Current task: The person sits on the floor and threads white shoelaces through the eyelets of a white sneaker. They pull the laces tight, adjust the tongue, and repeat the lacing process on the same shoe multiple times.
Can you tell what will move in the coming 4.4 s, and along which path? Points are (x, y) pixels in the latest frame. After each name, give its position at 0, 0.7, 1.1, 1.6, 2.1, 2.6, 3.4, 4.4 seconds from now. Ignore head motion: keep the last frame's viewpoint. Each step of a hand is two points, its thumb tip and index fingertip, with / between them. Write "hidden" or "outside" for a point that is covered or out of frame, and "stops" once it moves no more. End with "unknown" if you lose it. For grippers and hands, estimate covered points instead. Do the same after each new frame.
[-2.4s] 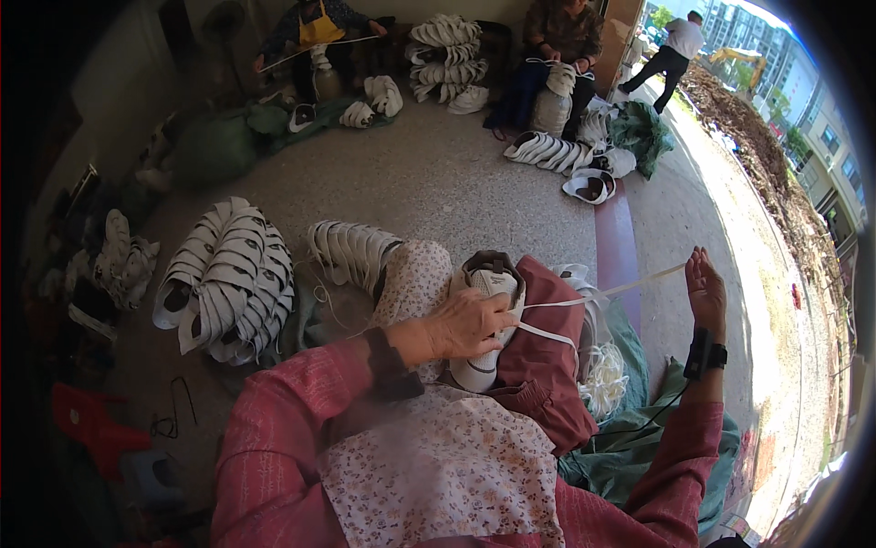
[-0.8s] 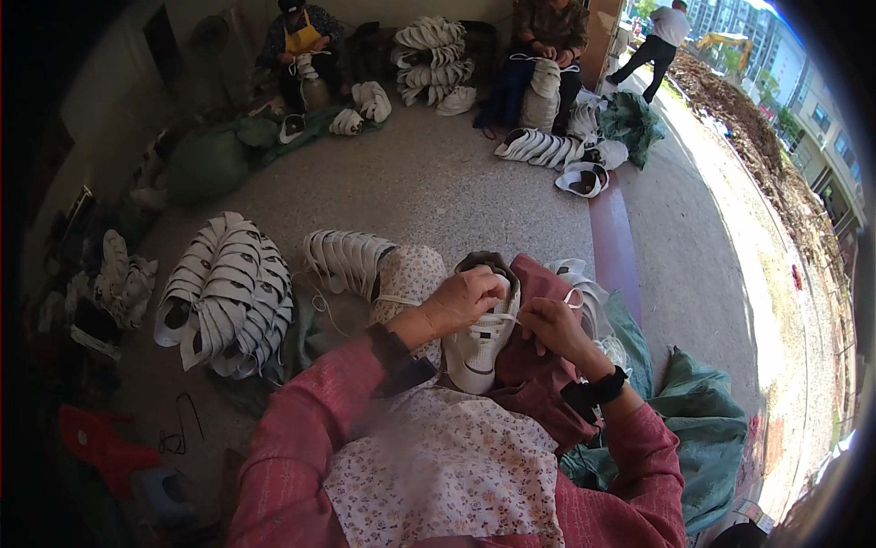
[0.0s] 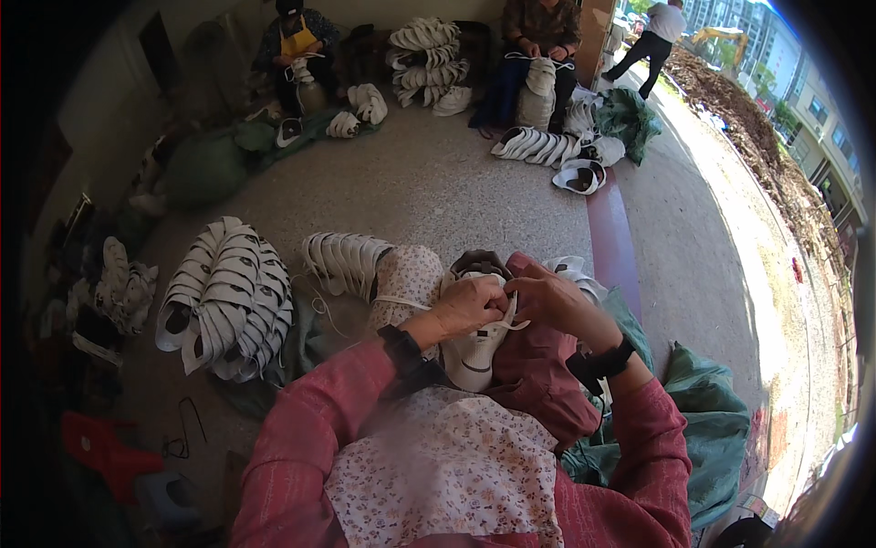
white shoelace: (508, 314) (447, 285) (449, 301) (469, 305) (447, 308) (404, 282) (419, 324) (463, 319)
left hand: (500, 315)/(501, 308) (257, 175)/(256, 174) (390, 310)/(402, 333) (334, 248)/(349, 250) (229, 233)/(250, 231) (213, 196)/(245, 194) (273, 251)/(286, 259) (462, 314)/(454, 316)
right hand: (521, 314)/(516, 294) (513, 307)/(508, 298) (512, 307)/(511, 299) (592, 244)/(584, 260) (562, 323)/(564, 320) (503, 324)/(501, 319) (484, 315)/(491, 310) (478, 312)/(474, 305)

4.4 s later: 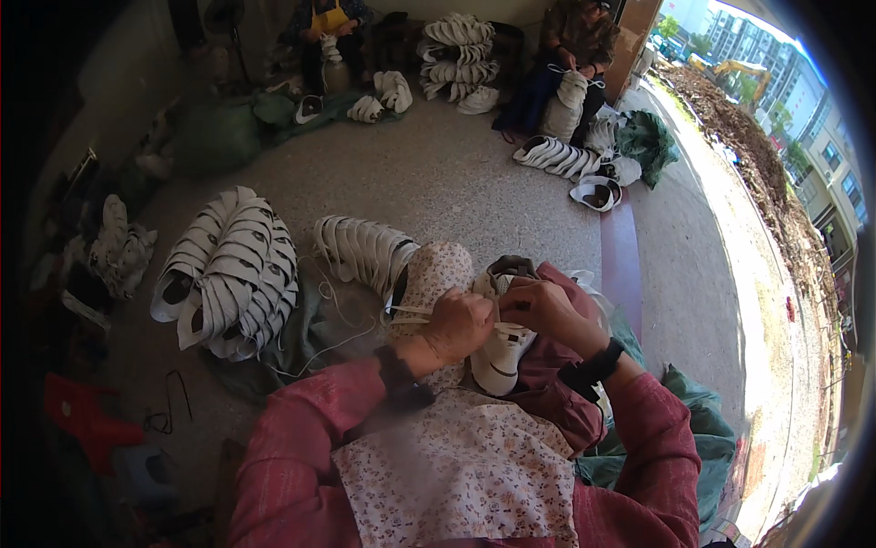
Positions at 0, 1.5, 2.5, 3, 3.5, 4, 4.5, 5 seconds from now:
white shoelace: (493, 323) (527, 309) (546, 310) (514, 321) (535, 319) (541, 315) (515, 318) (506, 318)
left hand: (491, 318)/(483, 319) (500, 330)/(493, 324) (502, 307)/(507, 288) (512, 291)/(513, 277) (527, 318)/(522, 306) (544, 252)/(518, 284) (224, 213)/(232, 226) (398, 249)/(409, 251)
right hand: (509, 318)/(506, 311) (579, 240)/(571, 247) (684, 270)/(668, 269) (529, 331)/(536, 332) (563, 322)/(565, 318) (649, 298)/(633, 317) (708, 365)/(706, 356) (620, 313)/(615, 308)

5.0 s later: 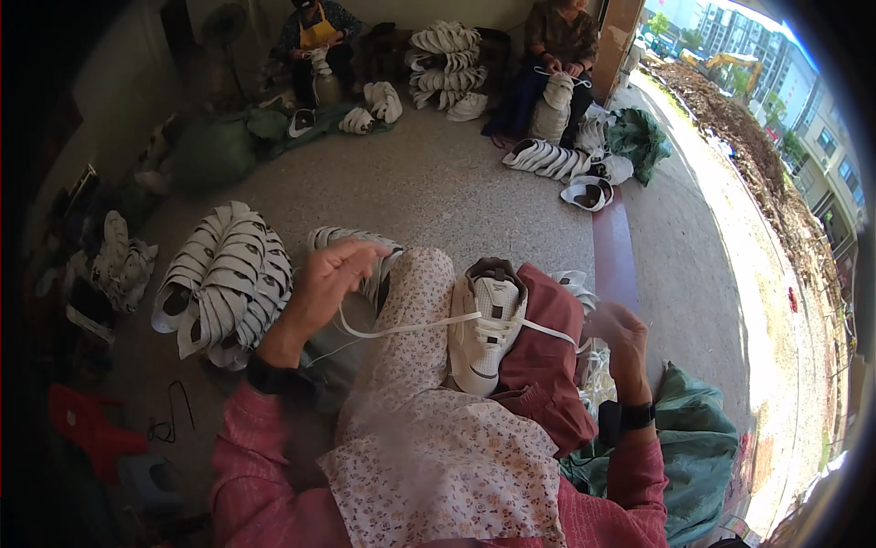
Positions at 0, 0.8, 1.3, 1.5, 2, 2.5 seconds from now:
left hand: (371, 254)/(383, 255) (489, 308)/(484, 305) (495, 308)/(490, 308) (492, 309)/(487, 308) (493, 311)/(487, 310) (484, 314)/(490, 302)
right hand: (604, 310)/(599, 305) (513, 328)/(510, 326) (524, 321)/(527, 321) (519, 317)/(522, 314) (516, 321)/(518, 319) (512, 323)/(510, 317)

